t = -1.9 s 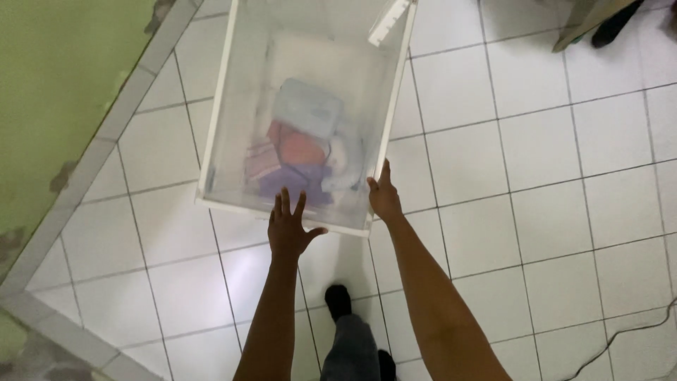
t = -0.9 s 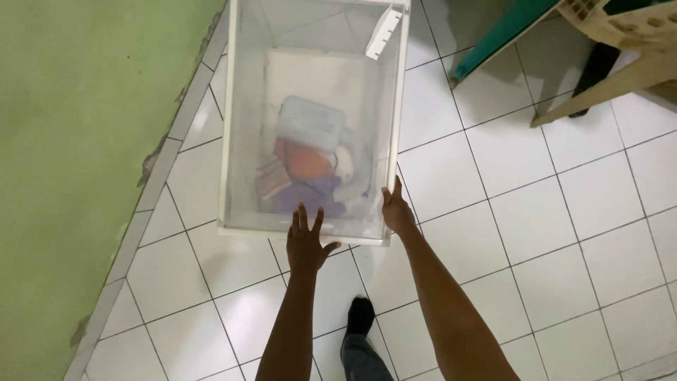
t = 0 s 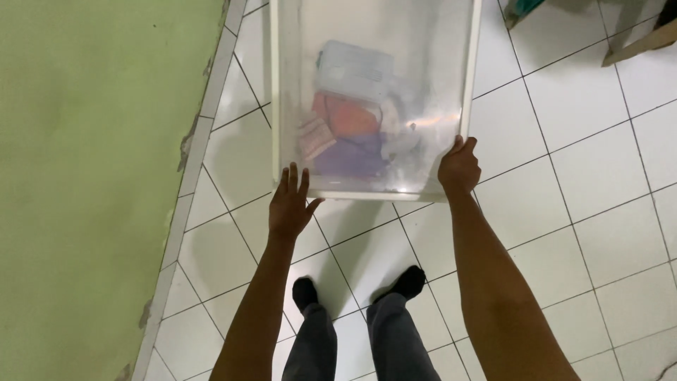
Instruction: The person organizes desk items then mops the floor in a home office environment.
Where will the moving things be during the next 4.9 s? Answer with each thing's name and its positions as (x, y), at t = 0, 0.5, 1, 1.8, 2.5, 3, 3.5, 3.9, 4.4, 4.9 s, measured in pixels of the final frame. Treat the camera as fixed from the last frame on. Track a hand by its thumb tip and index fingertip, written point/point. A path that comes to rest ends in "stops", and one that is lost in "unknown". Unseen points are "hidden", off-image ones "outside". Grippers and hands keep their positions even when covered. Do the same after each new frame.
translucent plastic storage box: (372, 79) (394, 83) (404, 27) outside outside outside outside stops
left hand: (324, 199)/(304, 169) (324, 196)/(311, 163) (342, 138)/(328, 100) (377, 20)/outside outside outside outside outside outside outside
right hand: (458, 136)/(463, 144) (430, 195)/(445, 177) (412, 145)/(426, 122) (435, 33)/(449, 15) outside outside outside (515, 16)/(544, 3) outside outside

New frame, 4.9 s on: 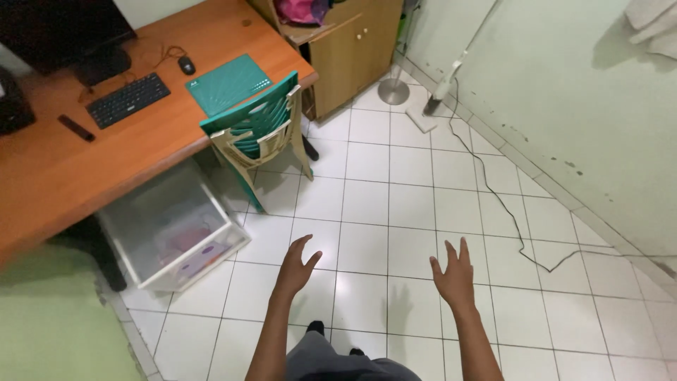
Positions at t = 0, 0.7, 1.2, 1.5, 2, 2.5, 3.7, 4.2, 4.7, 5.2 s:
white corded stick vacuum cleaner: (442, 89) (442, 89) (442, 89) (442, 89) (442, 89) (442, 89) (462, 109) (444, 121) (432, 133) (409, 169)
left hand: (321, 252)/(311, 236) (376, 193)/(369, 179) (422, 154)/(414, 142) (439, 135)/(429, 124) (465, 83)/(454, 77) (490, 63)/(478, 61) (503, 48)/(489, 52) (520, 51)/(504, 60) (518, 90)/(505, 99) (497, 119)/(487, 132)
right hand: (431, 259)/(447, 242) (467, 237)/(485, 225) (533, 193)/(547, 181) (552, 162)/(564, 150) (566, 97)/(574, 88) (572, 63)/(574, 56) (531, 30)/(529, 29) (501, 52)/(500, 53) (495, 52)/(493, 53) (493, 51)/(491, 43)

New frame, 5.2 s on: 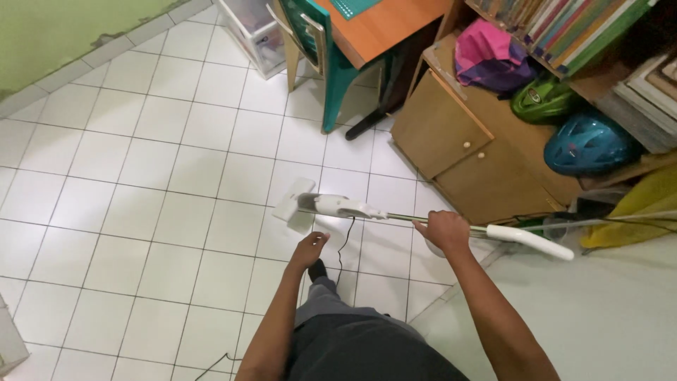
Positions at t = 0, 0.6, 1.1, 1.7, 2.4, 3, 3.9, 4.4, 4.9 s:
white corded stick vacuum cleaner: (345, 207) (262, 214) (263, 210) (266, 212) (258, 206) (280, 194) (328, 187) (326, 194) (324, 199)
left hand: (330, 238)/(323, 235) (193, 213)/(209, 211) (207, 216)/(213, 212) (213, 218)/(208, 215) (198, 213)/(194, 218) (234, 232)/(237, 234) (267, 240)/(264, 245) (272, 241)/(268, 245) (288, 238)/(282, 239)
right hand: (416, 224)/(436, 226) (349, 203)/(375, 195) (258, 207)/(262, 193) (264, 228)/(273, 217) (299, 213)/(298, 190) (305, 197)/(321, 192) (340, 186)/(343, 183) (340, 185)/(342, 183) (361, 183)/(362, 182)

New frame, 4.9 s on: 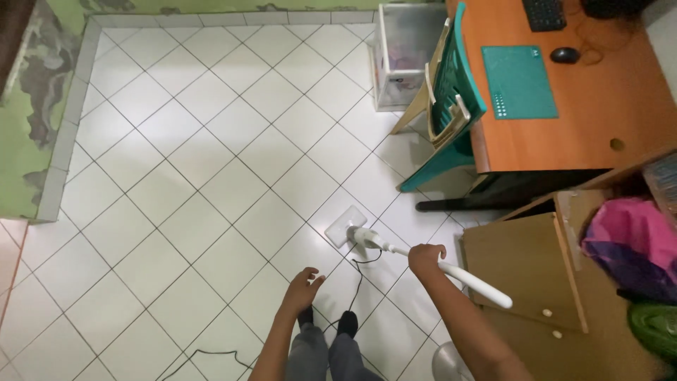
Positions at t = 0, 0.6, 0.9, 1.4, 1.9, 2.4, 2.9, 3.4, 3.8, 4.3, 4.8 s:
white corded stick vacuum cleaner: (370, 239) (369, 269) (355, 255) (327, 175) (303, 128) (298, 84) (300, 19) outside outside outside outside
left hand: (323, 276)/(316, 271) (310, 283)/(305, 277) (288, 274)/(285, 268) (244, 224)/(244, 222) (192, 152)/(193, 154) (187, 88)/(191, 94) (207, 24)/(210, 34) outside outside outside outside
right hand: (421, 262)/(422, 261) (429, 279)/(435, 263) (392, 276)/(401, 272) (352, 208)/(363, 207) (325, 164)/(337, 165) (318, 119)/(329, 119) (318, 52)/(330, 54) outside/(340, 1) outside outside outside

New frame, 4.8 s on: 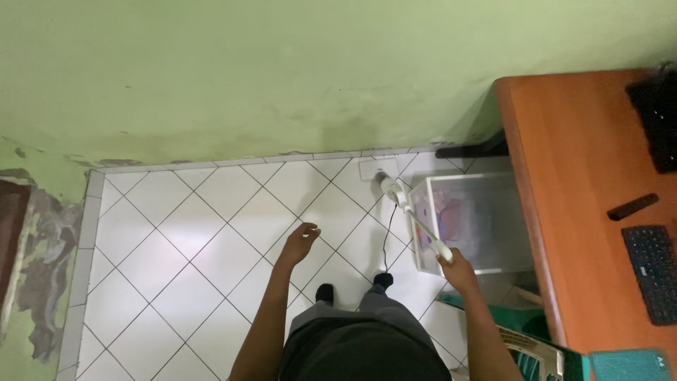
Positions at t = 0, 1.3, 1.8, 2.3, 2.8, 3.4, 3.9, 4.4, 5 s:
white corded stick vacuum cleaner: (397, 194) (395, 205) (391, 208) (391, 205) (399, 245) (399, 225) (407, 286) outside (405, 325)
left hand: (319, 232)/(315, 229) (307, 223)/(304, 220) (301, 234)/(299, 232) (303, 239)/(301, 236) (302, 251)/(300, 247) (295, 281)/(293, 276) (316, 338)/(312, 330) outside outside
right hand: (438, 256)/(447, 252) (444, 239)/(449, 242) (441, 249)/(451, 255) (431, 259)/(441, 268) (457, 299)/(469, 296) (426, 282)/(436, 281) (439, 347)/(449, 342) outside outside/(453, 363)

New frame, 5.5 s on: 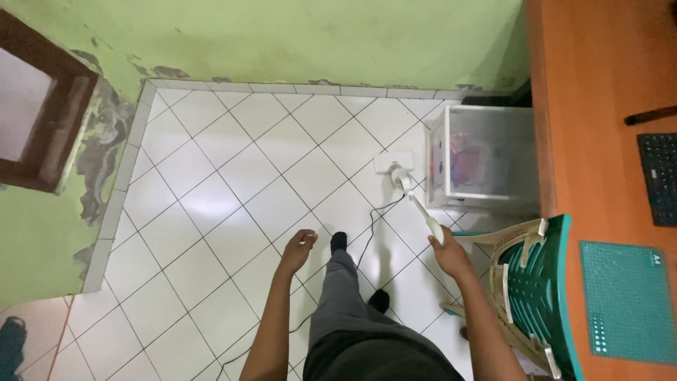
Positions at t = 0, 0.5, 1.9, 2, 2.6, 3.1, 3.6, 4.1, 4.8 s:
white corded stick vacuum cleaner: (403, 180) (414, 201) (378, 59) (380, 52) (383, 40) (364, 67) (365, 61) (376, 56) (346, 73)
left hand: (314, 235)/(313, 234) (323, 221)/(321, 219) (280, 111)/(280, 116) (284, 110)/(283, 115) (305, 74)/(303, 79) (287, 64)/(287, 68) (271, 70)/(272, 75) (271, 72)/(272, 76) (279, 77)/(280, 81)
right hand: (431, 236)/(439, 224) (461, 230)/(465, 216) (412, 86)/(419, 78) (411, 82)/(419, 75) (419, 72)/(427, 66) (400, 76)/(414, 75) (399, 75)/(413, 82) (394, 96)/(406, 97) (382, 108)/(395, 106)

